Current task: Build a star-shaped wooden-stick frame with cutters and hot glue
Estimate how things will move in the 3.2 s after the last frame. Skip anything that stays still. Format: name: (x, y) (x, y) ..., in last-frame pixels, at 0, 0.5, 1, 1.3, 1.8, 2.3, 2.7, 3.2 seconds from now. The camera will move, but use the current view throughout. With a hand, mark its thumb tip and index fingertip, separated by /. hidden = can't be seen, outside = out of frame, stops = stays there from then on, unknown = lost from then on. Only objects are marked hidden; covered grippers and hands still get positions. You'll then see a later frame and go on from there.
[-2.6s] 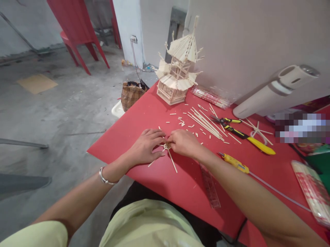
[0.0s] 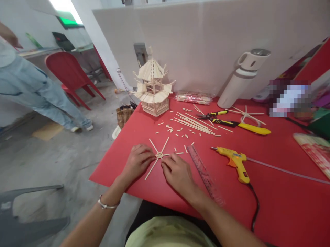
right hand: (164, 163)/(161, 163) (164, 158)/(160, 158) (163, 158)/(159, 156) (164, 157)/(160, 154) (168, 155)/(162, 152) (170, 155)/(164, 153) stops

